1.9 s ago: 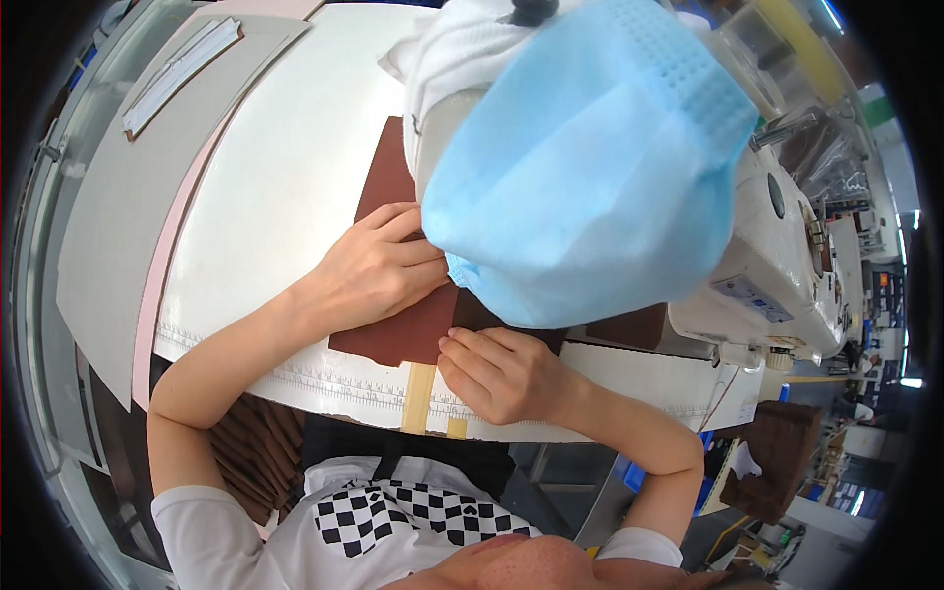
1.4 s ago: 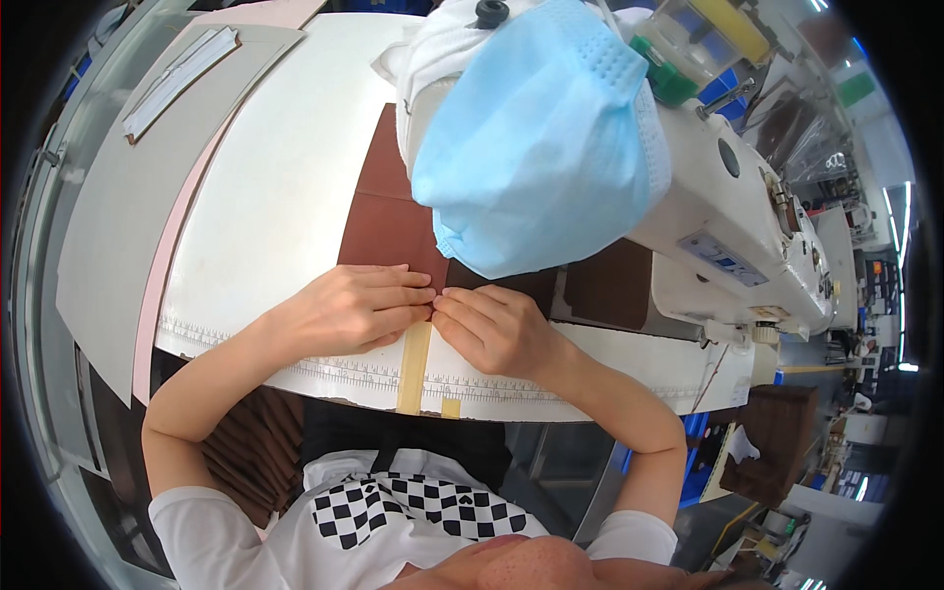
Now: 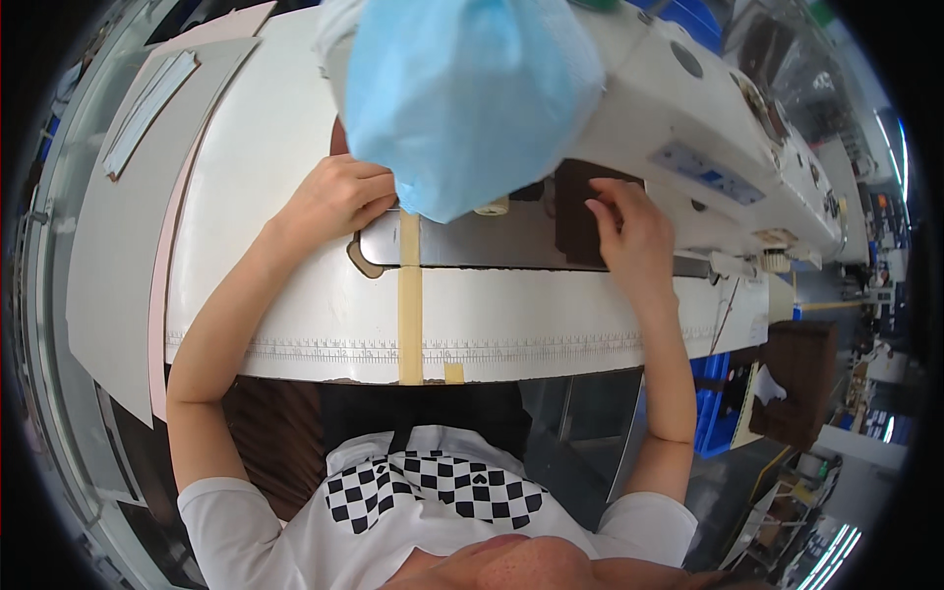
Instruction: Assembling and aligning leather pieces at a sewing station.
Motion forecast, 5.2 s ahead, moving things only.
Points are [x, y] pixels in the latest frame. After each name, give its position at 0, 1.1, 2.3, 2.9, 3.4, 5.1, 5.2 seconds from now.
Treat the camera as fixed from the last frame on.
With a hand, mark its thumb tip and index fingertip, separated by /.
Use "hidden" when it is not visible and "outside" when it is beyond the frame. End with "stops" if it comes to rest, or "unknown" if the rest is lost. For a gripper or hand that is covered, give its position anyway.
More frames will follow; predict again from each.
brown leather piece with reddish flap: [339, 140] [369, 164] [298, 427] [310, 392] [233, 431] hidden hidden
brown leather piece with reddish flap: [584, 214] [501, 297] [516, 265] [516, 265] [493, 262] [428, 307] [428, 309]
left hand: [391, 196]/[393, 189] [371, 108]/[371, 98] [302, 431]/[311, 420] [306, 397]/[299, 381] [201, 322]/[224, 285] [399, 215]/[405, 210] [398, 213]/[405, 208]
right hand: [595, 203]/[597, 190] [500, 395]/[510, 390] [328, 474]/[306, 476] [447, 352]/[416, 352] [483, 333]/[467, 288] [442, 273]/[438, 215] [442, 275]/[438, 218]

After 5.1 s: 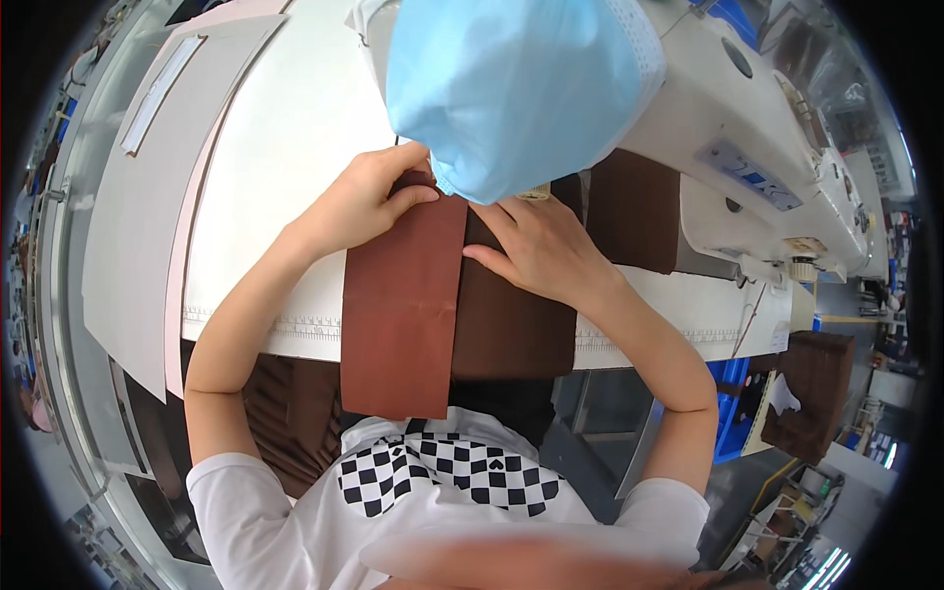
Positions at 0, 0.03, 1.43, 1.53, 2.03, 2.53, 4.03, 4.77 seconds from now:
brown leather piece with reddish flap: [457, 292] [457, 294] [458, 292] [461, 292] [468, 281] [462, 280] [463, 250] [449, 238]
left hand: [432, 197]/[438, 193] [431, 195]/[439, 190] [404, 192]/[444, 182] [409, 190]/[449, 181] [432, 337]/[446, 303] [431, 387]/[440, 374] [452, 256]/[460, 233] [431, 221]/[441, 205]
right hand: [473, 258]/[471, 199] [472, 260]/[471, 203] [475, 246]/[476, 190] [478, 243]/[478, 190] outside/[377, 572] [471, 373]/[467, 369] [470, 367]/[467, 358] [475, 303]/[470, 291]

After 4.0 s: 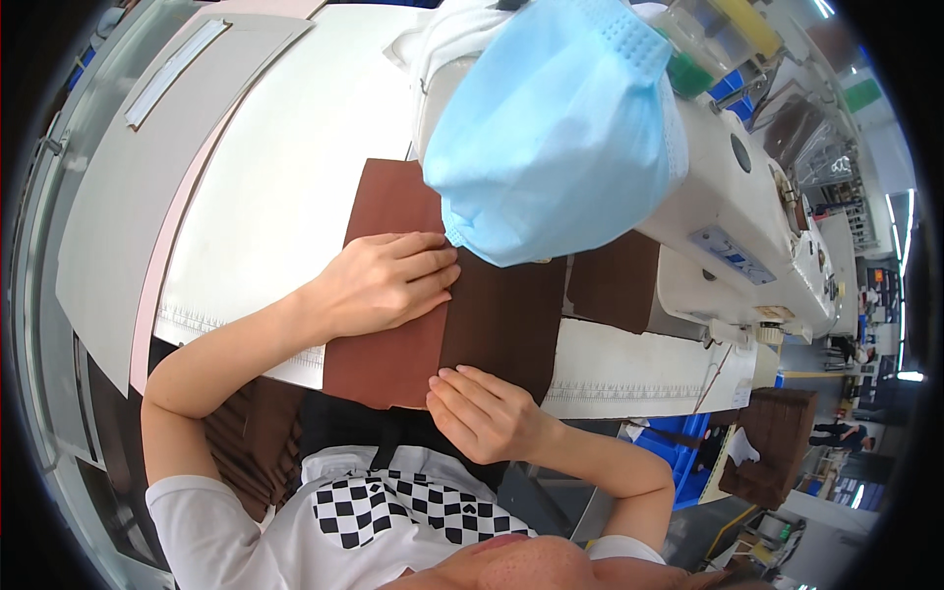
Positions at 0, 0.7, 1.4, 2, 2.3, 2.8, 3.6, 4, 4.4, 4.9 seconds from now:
brown leather piece with reddish flap: [448, 292] [436, 282] [403, 209] [388, 157] [382, 145] [526, 203] [253, 287] [286, 421] [227, 383] [260, 390]
left hand: [435, 296]/[446, 275] [419, 259]/[431, 245] [402, 301]/[418, 288] [413, 239]/[425, 232] [414, 225]/[412, 218] [390, 176]/[395, 160] [198, 275]/[217, 246] [225, 420]/[271, 413] [207, 384]/[207, 369] [240, 382]/[228, 354]
right hand: [442, 406]/[439, 397] [452, 344]/[448, 332] [453, 300]/[449, 292] [476, 264]/[465, 242] [483, 262]/[474, 252] [614, 269]/[619, 271] [338, 353]/[339, 327] [294, 469]/[272, 460] [384, 423]/[356, 421] [623, 278]/[629, 278]

